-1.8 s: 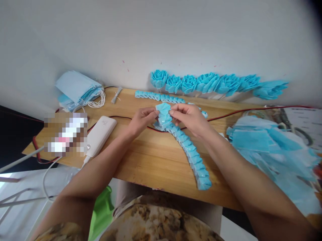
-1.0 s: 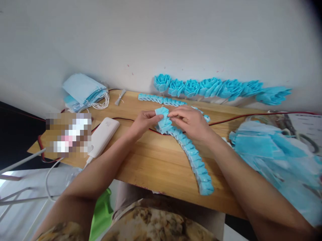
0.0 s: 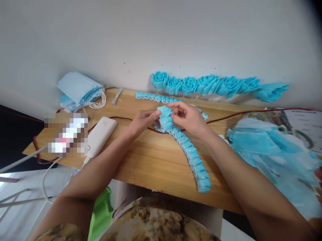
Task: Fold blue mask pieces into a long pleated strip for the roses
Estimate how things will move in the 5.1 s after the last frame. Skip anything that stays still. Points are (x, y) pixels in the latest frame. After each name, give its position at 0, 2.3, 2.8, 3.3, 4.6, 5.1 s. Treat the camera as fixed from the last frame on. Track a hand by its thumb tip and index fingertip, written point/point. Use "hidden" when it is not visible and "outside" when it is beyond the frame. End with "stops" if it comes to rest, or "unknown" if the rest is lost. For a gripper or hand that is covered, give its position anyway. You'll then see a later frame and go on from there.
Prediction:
long pleated blue strip: (187, 146) (161, 123) (162, 126) (162, 125) (160, 122) (158, 122)
left hand: (164, 111)/(160, 124) (122, 101)/(125, 100) (126, 96)/(128, 94) (122, 99)/(118, 89) (122, 91)/(124, 91) (124, 100)/(123, 100)

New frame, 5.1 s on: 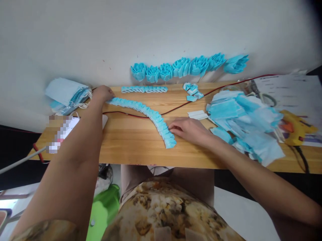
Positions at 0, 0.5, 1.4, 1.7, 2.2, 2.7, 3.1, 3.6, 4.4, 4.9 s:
long pleated blue strip: (148, 112) (153, 115) (158, 119) (162, 119) (166, 119) (168, 120) (181, 113) (182, 114) (180, 113) (180, 111)
short pleated blue strip: (144, 89) (144, 89) (144, 89) (144, 89) (144, 89) (145, 89) (145, 89) (138, 90) (127, 92) (128, 91)
left hand: (112, 97)/(111, 98) (116, 92)/(116, 92) (115, 91)/(115, 93) (122, 89)/(123, 91) (131, 83)/(131, 84) (143, 75)/(145, 77) (127, 98)/(127, 101) unknown
right hand: (172, 129)/(170, 132) (181, 132)/(182, 136) (184, 136)/(184, 140) (190, 141)/(191, 145) (190, 127)/(186, 126) (146, 85)/(149, 89) (176, 64)/(177, 67) (179, 68)/(178, 69) (178, 66)/(178, 56) (193, 102)/(187, 107)

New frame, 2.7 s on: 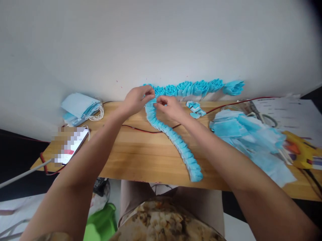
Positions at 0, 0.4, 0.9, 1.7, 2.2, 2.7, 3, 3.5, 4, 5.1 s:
long pleated blue strip: (172, 135) (184, 129) (185, 130) (183, 128) stops
short pleated blue strip: (151, 106) (151, 105) (145, 106) (134, 107) stops
yellow hot glue gun: (301, 151) (301, 151) (301, 151) (301, 151) (301, 151) (301, 151) (301, 151) (301, 151) (301, 151) outside
left hand: (152, 96)/(153, 97) (133, 113)/(133, 115) unknown
right hand: (154, 104)/(156, 107) (180, 87)/(181, 89) (182, 90)/(181, 90) (182, 88)/(181, 80) (198, 123)/(192, 126) (276, 177)/(267, 188) (304, 164)/(295, 159) (296, 148)/(297, 149) outside/(319, 169) outside

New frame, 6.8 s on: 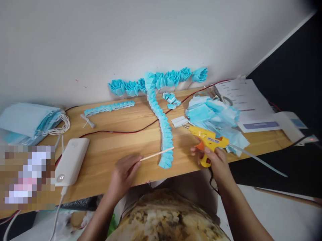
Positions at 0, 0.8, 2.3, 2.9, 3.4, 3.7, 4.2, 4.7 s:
thin wooden stick: (153, 155) (154, 156) (134, 101) (135, 101) (136, 101) (137, 102) (127, 105) (140, 105)
yellow hot glue gun: (209, 142) (201, 143) (174, 79) (175, 85) stops
left hand: (139, 161)/(143, 159) (139, 162)/(143, 160) (136, 111)/(140, 114) (138, 112)/(141, 114) (139, 113)/(141, 115) (138, 113)/(141, 115) (131, 114)/(132, 110) (140, 117)/(142, 113)
right hand: (203, 146)/(197, 150) (193, 149)/(188, 149) (169, 85)/(168, 89) (171, 89)/(169, 93) stops

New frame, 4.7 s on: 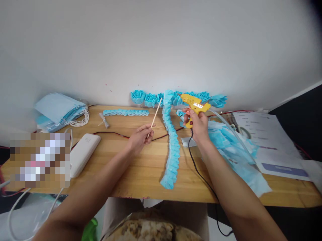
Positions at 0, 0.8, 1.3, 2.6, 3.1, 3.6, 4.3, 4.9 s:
thin wooden stick: (155, 117) (155, 118) (155, 118) (180, 133) (185, 130) (183, 128) (142, 111) (159, 137)
yellow hot glue gun: (194, 105) (193, 105) (191, 106) hidden hidden (170, 120) (197, 102) (205, 124)
left hand: (152, 129)/(155, 126) (153, 129)/(155, 126) (154, 129)/(155, 126) (189, 147)/(192, 143) (199, 147)/(211, 164) (198, 146)/(204, 142) (150, 127)/(148, 121) (149, 140)/(149, 136)

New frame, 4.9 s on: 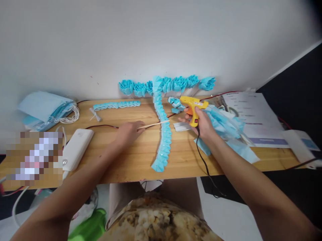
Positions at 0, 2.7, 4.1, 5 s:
thin wooden stick: (152, 125) (189, 99) (137, 103) (155, 106)
yellow hot glue gun: (193, 106) outside (213, 103) (187, 108)
left hand: (142, 129)/(143, 125) (184, 111)/(184, 117) (139, 109)/(141, 108) (143, 116)/(142, 120)
right hand: (194, 104)/(189, 109) outside (215, 99)/(208, 102) (191, 108)/(183, 108)

